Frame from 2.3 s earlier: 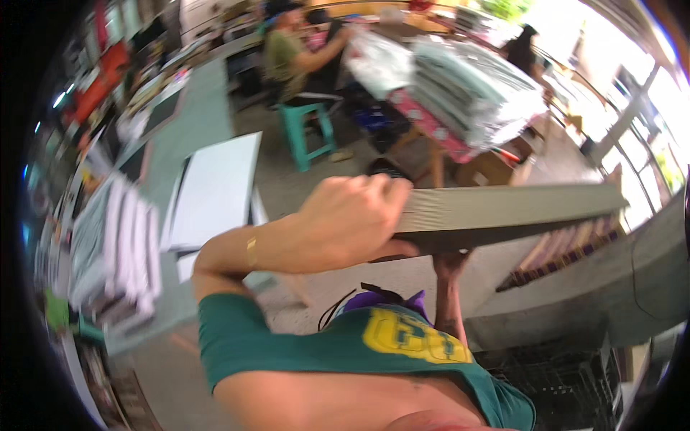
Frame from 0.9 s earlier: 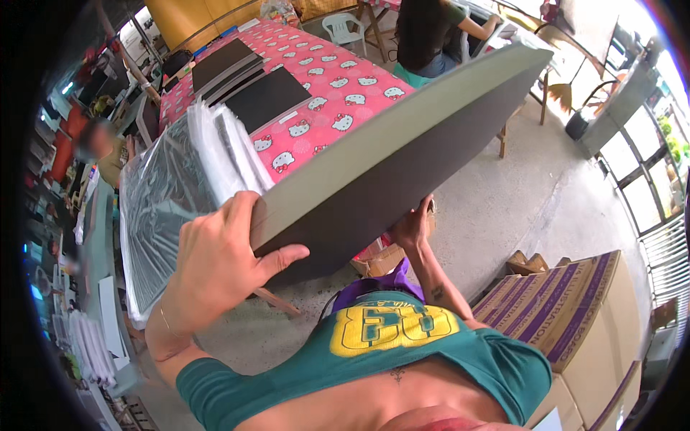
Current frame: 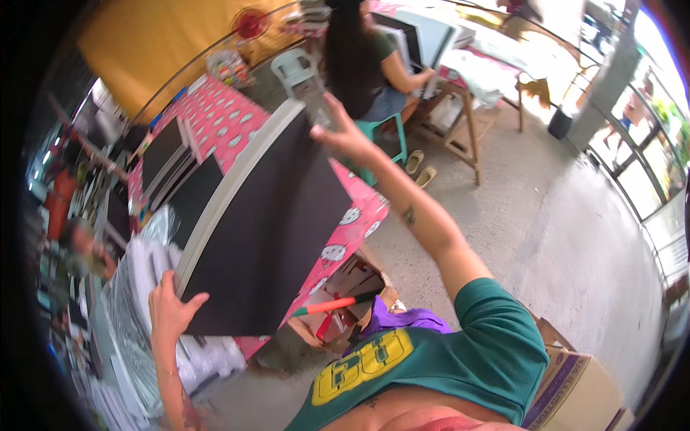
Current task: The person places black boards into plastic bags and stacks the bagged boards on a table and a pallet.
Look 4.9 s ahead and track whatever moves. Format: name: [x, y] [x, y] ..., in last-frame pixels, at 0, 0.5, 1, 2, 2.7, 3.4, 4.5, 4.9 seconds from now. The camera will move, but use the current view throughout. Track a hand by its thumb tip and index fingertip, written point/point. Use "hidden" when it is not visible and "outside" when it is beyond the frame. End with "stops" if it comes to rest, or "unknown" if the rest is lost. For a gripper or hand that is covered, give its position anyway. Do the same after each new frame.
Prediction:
thick stack of black boards: [264, 226] [247, 243] [265, 214] [279, 163] [283, 162] [278, 160] stops
left hand: [206, 298]/[175, 274] [186, 330]/[173, 320] [188, 311]/[185, 310] [276, 196]/[240, 179] stops
right hand: [316, 133]/[329, 98] [308, 131]/[298, 111] [316, 144]/[308, 105] [347, 132]/[348, 119] [349, 131]/[352, 123] [347, 135]/[343, 114] [343, 130]/[342, 114] [349, 128]/[350, 122]

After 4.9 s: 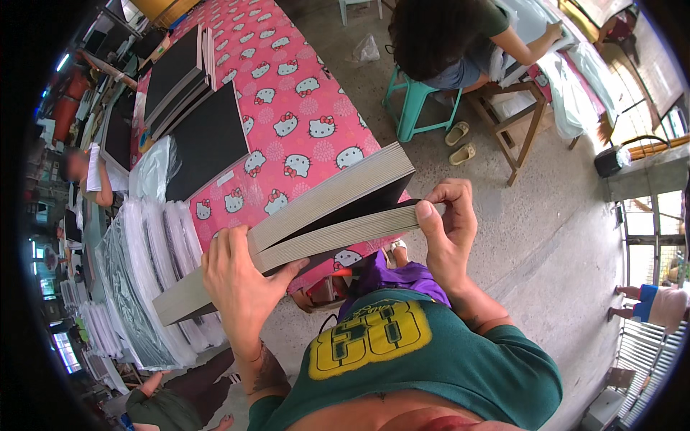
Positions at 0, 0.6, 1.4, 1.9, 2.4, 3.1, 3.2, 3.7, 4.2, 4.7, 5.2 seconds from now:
thick stack of black boards: [304, 230] [303, 230] [302, 230] [304, 232] [303, 230] [282, 259] [287, 259] [300, 252] [432, 352] [581, 340] [634, 265]
black board: hidden hidden hidden hidden hidden [257, 173] [277, 181] [277, 181] [277, 181] hidden hidden
left hand: [298, 260]/[247, 231] [301, 261]/[247, 232] [303, 262]/[248, 234] [304, 264]/[249, 237] [305, 262]/[249, 235] [293, 276]/[239, 223] [248, 295]/[198, 255] [213, 314]/[206, 288] [219, 392]/[183, 340] [519, 413]/[497, 381] [637, 302]/[633, 267]
right hand: [424, 203]/[427, 190] [415, 205]/[418, 166] [416, 204]/[417, 168] [418, 205]/[416, 168] [419, 202]/[416, 176] [413, 224]/[398, 176] [413, 235]/[399, 181] [405, 232]/[397, 189] [524, 364]/[520, 329] [598, 338]/[595, 310] [630, 282]/[624, 259]

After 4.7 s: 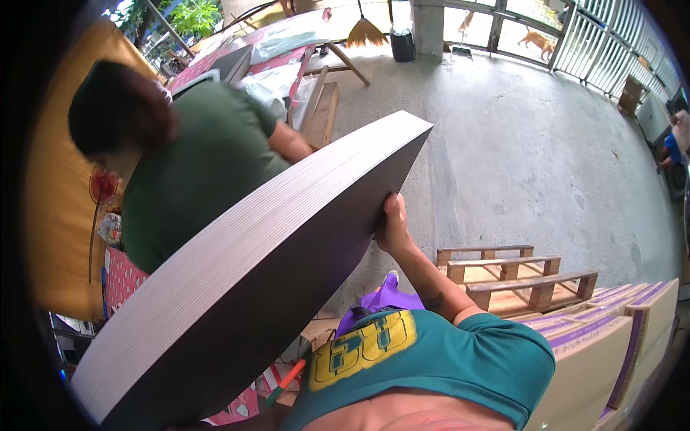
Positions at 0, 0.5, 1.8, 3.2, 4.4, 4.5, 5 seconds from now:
thick stack of black boards: [253, 280] [296, 115] outside outside [214, 51] stops
left hand: [174, 385]/[152, 365] [183, 205]/[154, 222] outside outside [193, 58]/[193, 67] [196, 51]/[193, 56] [280, 10]/[281, 11]
right hand: [393, 197]/[362, 187] [405, 88]/[386, 91] outside outside [215, 48]/[217, 53] [211, 55]/[215, 59] [208, 52]/[211, 51]

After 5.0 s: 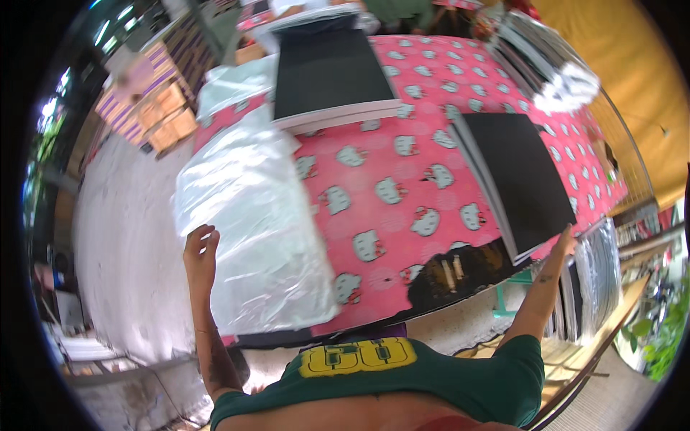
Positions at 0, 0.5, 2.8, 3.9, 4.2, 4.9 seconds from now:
black board: hidden hidden [252, 0] outside outside [253, 3]
thin stack of black boards: hidden hidden outside outside outside [271, 8]
left hand: [214, 235]/[210, 228] [145, 319]/[144, 315] [218, 35]/[219, 37] outside outside [243, 17]/[241, 22]
right hand: [568, 223]/[572, 240] [225, 234]/[224, 219] outside outside [291, 4]/[296, 4] [258, 19]/[262, 30]

